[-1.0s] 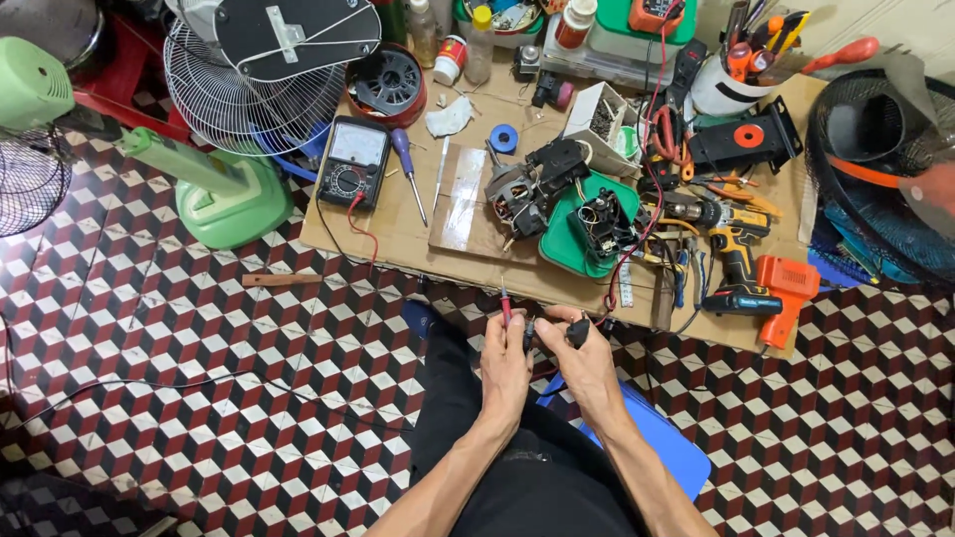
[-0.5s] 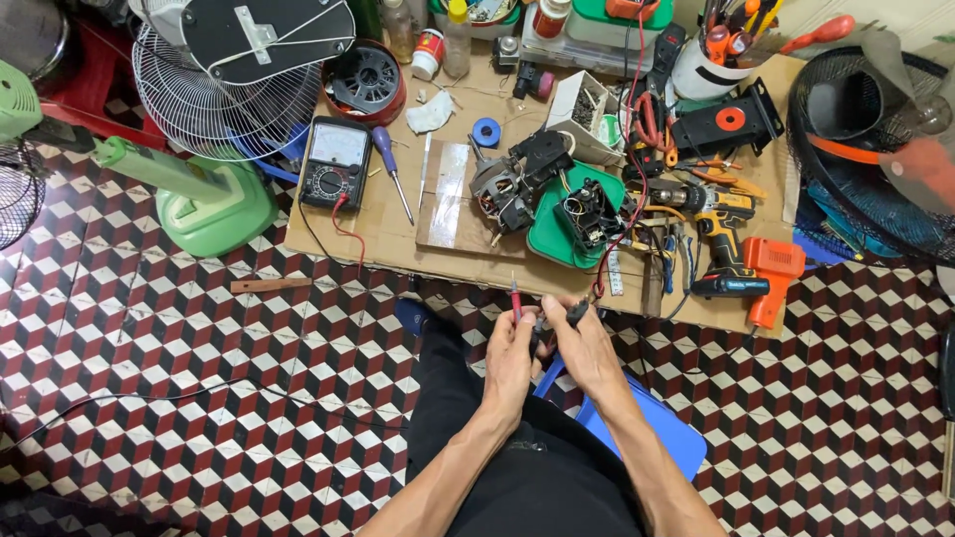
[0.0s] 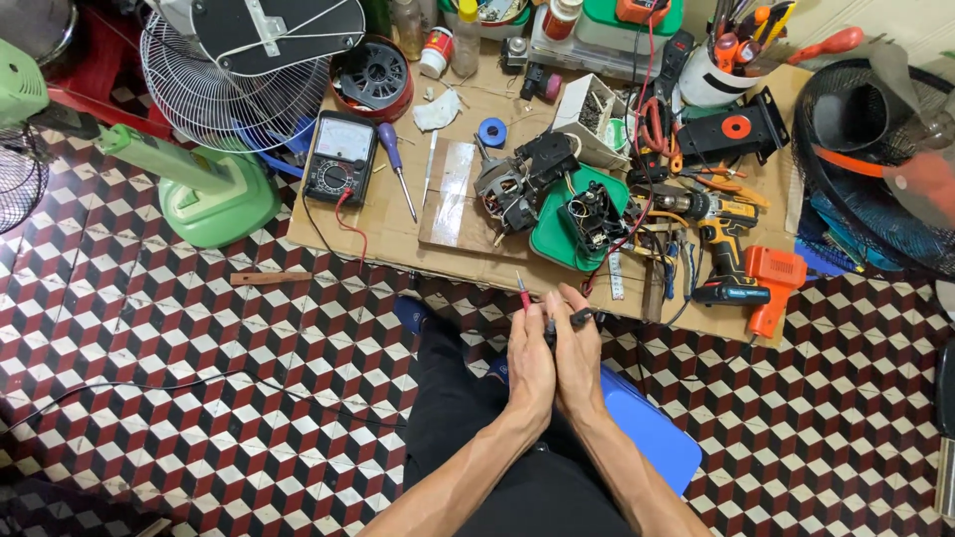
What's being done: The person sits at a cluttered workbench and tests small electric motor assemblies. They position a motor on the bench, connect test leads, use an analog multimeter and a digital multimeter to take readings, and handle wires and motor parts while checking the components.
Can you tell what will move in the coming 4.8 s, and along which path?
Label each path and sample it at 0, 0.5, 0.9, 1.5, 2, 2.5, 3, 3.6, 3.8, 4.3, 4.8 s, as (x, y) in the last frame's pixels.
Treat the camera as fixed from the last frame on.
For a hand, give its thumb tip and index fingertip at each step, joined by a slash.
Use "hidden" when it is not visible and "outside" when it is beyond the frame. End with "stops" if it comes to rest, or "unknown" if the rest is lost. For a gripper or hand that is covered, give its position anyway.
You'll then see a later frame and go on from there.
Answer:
black test probe: (549, 331) (538, 311) (545, 302) (597, 287) (563, 300) (548, 303) (526, 294) (524, 298) (525, 296) (523, 290) (524, 271)
black power plug with cord: (583, 318) (556, 308) (561, 297) (547, 287) (533, 298) (518, 311) (495, 302) (495, 298) (497, 299) (492, 298) (480, 299)
left hand: (532, 308)/(549, 310) (523, 316)/(539, 313) (533, 310)/(535, 302) (522, 301)/(533, 303) (503, 304)/(509, 292) (508, 296)/(514, 294) (494, 281)/(501, 284) (484, 283)/(495, 289) (490, 283)/(499, 287) (489, 281)/(497, 285) (466, 289)/(472, 291)
right hand: (554, 300)/(556, 288) (532, 314)/(543, 311) (539, 308)/(554, 305) (577, 289)/(567, 285) (537, 300)/(535, 295) (526, 302)/(525, 294) (503, 294)/(505, 290) (502, 295)/(501, 298) (504, 292)/(503, 294) (498, 287)/(502, 288) (525, 274)/(528, 262)

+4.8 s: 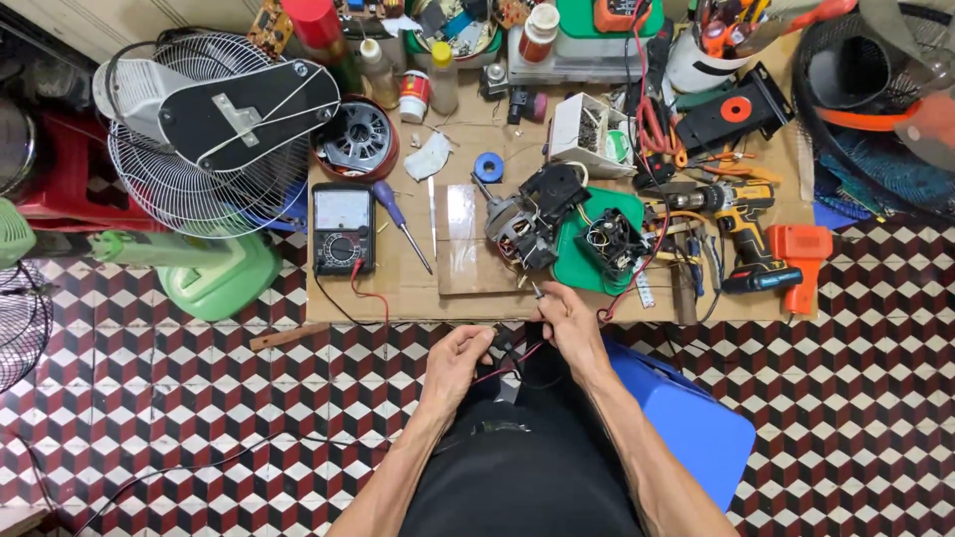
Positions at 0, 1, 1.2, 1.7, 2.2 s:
black test probe: (540, 298) (532, 285) stops
right hand: (542, 303)/(541, 287) (532, 281)/(530, 271) stops

